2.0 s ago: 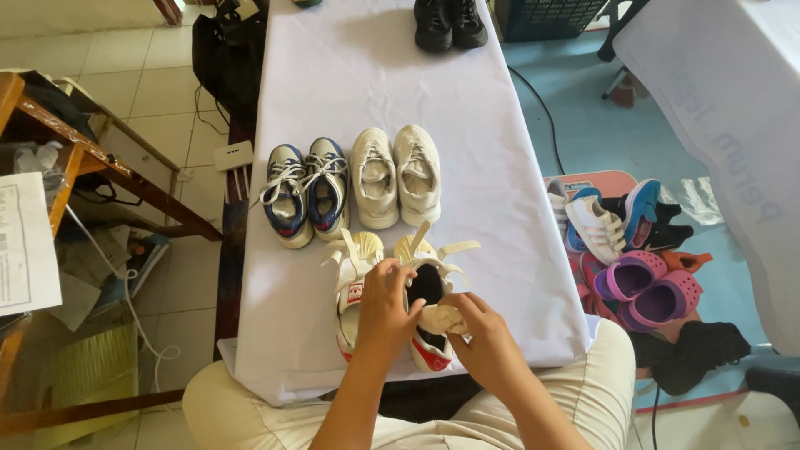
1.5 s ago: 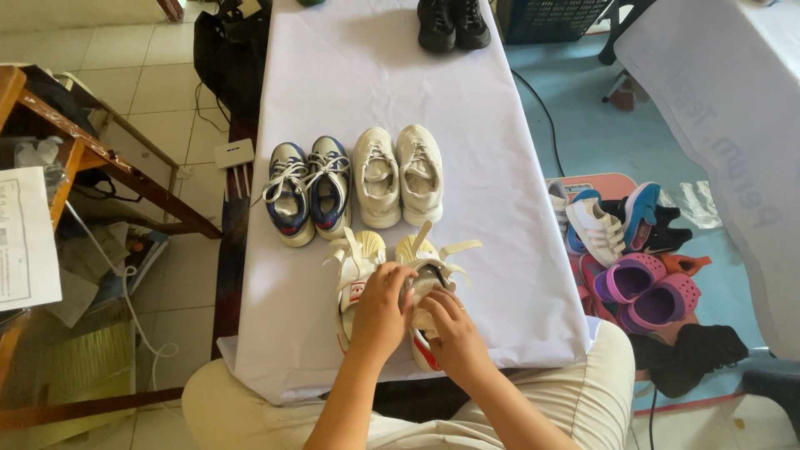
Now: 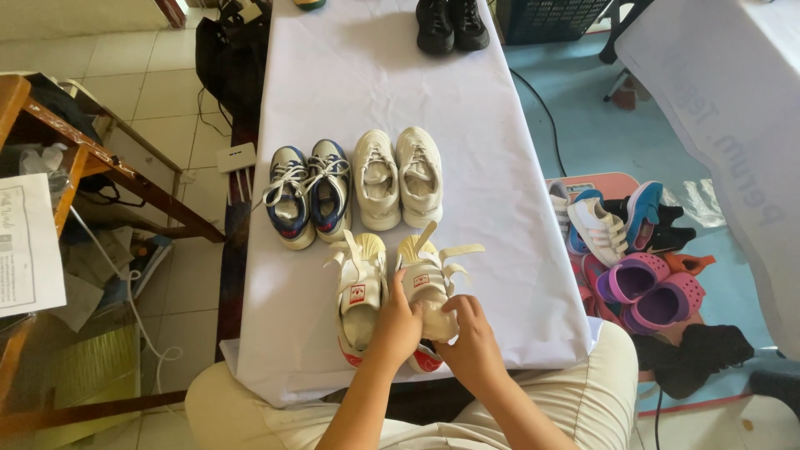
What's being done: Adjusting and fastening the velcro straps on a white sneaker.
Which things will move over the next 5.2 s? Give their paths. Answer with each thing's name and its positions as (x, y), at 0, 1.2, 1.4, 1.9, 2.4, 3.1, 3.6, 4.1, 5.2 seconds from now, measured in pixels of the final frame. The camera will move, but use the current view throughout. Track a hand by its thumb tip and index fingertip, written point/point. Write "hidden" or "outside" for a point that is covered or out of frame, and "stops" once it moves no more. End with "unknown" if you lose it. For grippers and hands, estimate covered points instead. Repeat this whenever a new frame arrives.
beige insole: (435, 318) (441, 326) (442, 327) (434, 318) (434, 313) (441, 312) (441, 302) (436, 308) (435, 317)
left hand: (417, 301)/(403, 269) (423, 336)/(434, 306) (425, 335)/(431, 322) (422, 323)/(424, 288) (420, 350)/(435, 295) (440, 343)/(442, 298) (442, 340)/(430, 304) (422, 333)/(429, 313) (418, 332)/(426, 310)
right hand: (439, 341)/(445, 313) (457, 339)/(439, 324) (457, 341)/(439, 331) (459, 342)/(444, 331) (458, 341)/(444, 328) (457, 342)/(446, 301) (453, 334)/(442, 304) (454, 330)/(452, 325) (455, 322)/(437, 312)

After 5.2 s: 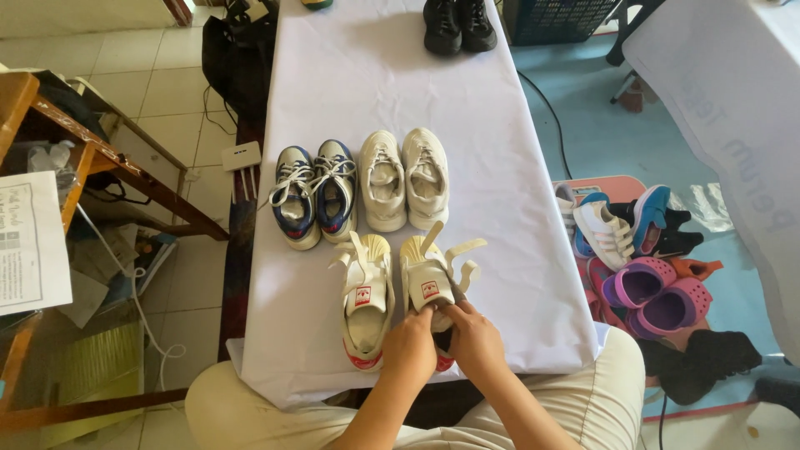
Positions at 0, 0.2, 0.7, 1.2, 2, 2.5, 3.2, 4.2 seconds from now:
left hand: (423, 336)/(430, 313) (423, 337)/(432, 304) (422, 331)/(424, 306) (426, 327)/(434, 303) (427, 324)/(426, 316) (431, 324)/(436, 325) (441, 325)/(439, 317) (444, 328)/(434, 332)
right hand: (460, 326)/(441, 315) (458, 321)/(455, 313) (447, 336)/(453, 302) (462, 327)/(448, 324) (460, 336)/(443, 326) (458, 338)/(445, 316) (451, 310)/(451, 304) (455, 309)/(456, 298)

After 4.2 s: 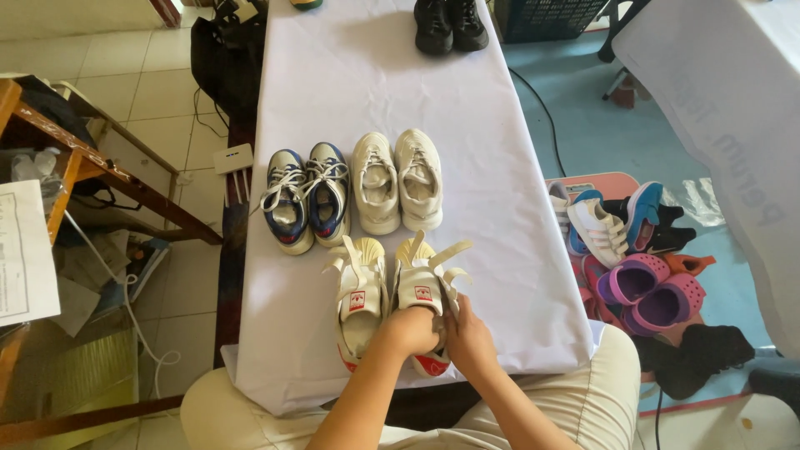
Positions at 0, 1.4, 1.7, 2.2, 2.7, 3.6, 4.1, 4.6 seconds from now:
white velcro sneaker with red heel: (421, 304) (422, 304) (423, 306) (436, 311) (435, 309) (437, 314) stops
left hand: (439, 333)/(429, 336) (449, 337)/(427, 322) (443, 343)/(436, 322) (453, 335)/(448, 339) (457, 332)/(447, 305) (458, 343)/(457, 320) (444, 315)/(431, 292) (421, 298)/(417, 282)
right hand: (450, 313)/(450, 302) (448, 310)/(448, 290) (448, 315)/(448, 289) (461, 325)/(464, 296) (464, 329)/(465, 295) (472, 308)/(472, 305) (452, 307)/(459, 285) (426, 282)/(442, 255)

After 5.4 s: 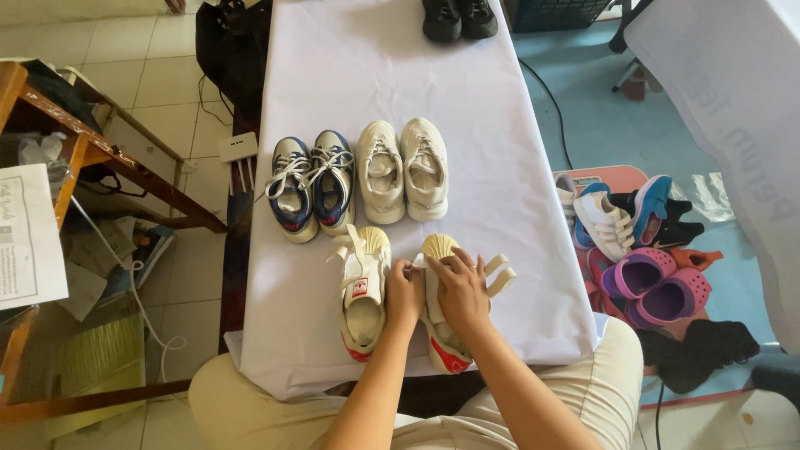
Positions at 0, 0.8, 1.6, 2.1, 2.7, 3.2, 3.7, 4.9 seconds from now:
right hand: (442, 273)/(427, 262) (429, 267)/(432, 262) stops

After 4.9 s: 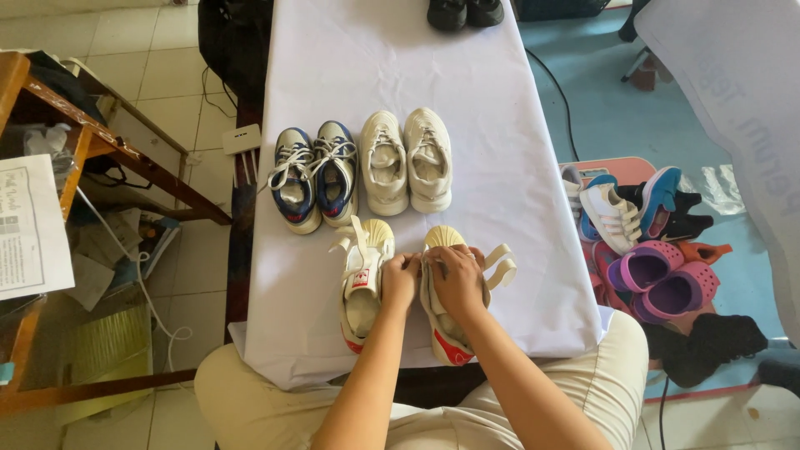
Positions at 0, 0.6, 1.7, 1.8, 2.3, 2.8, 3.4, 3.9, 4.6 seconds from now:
right hand: (428, 261)/(428, 257) (430, 262)/(428, 253) (420, 267)/(432, 269) (422, 270)/(434, 268) (419, 274)/(428, 270) (426, 274)/(435, 274) (425, 271)/(434, 270) (430, 270)/(421, 256) (436, 268)/(431, 253)

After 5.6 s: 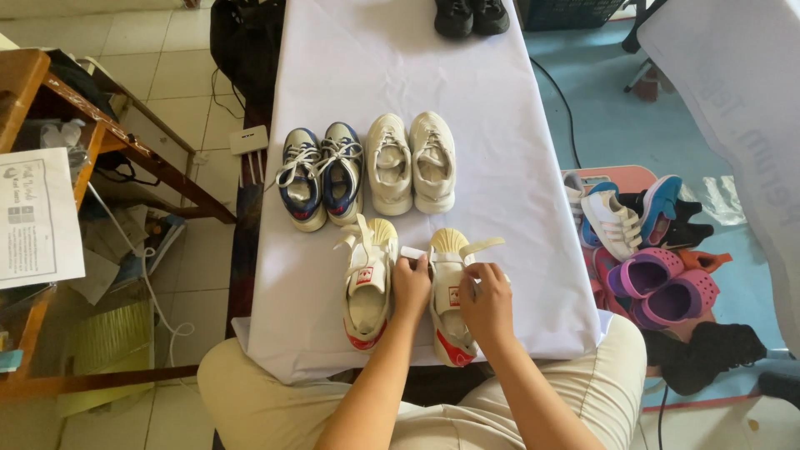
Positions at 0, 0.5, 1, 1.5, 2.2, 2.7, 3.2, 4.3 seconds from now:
left hand: (424, 256)/(419, 263) (436, 253)/(429, 262) (438, 246)/(435, 259) (430, 252)/(430, 257) (443, 269)/(431, 267) (434, 249)/(435, 254) (436, 259)/(436, 263) (425, 272)/(431, 282)
right hand: (467, 278)/(466, 272) (458, 262)/(474, 261) (432, 266)/(439, 249) (430, 262)/(441, 248) (450, 257)/(444, 245) (448, 272)/(442, 263) (446, 269)/(442, 259) (454, 269)/(453, 264)

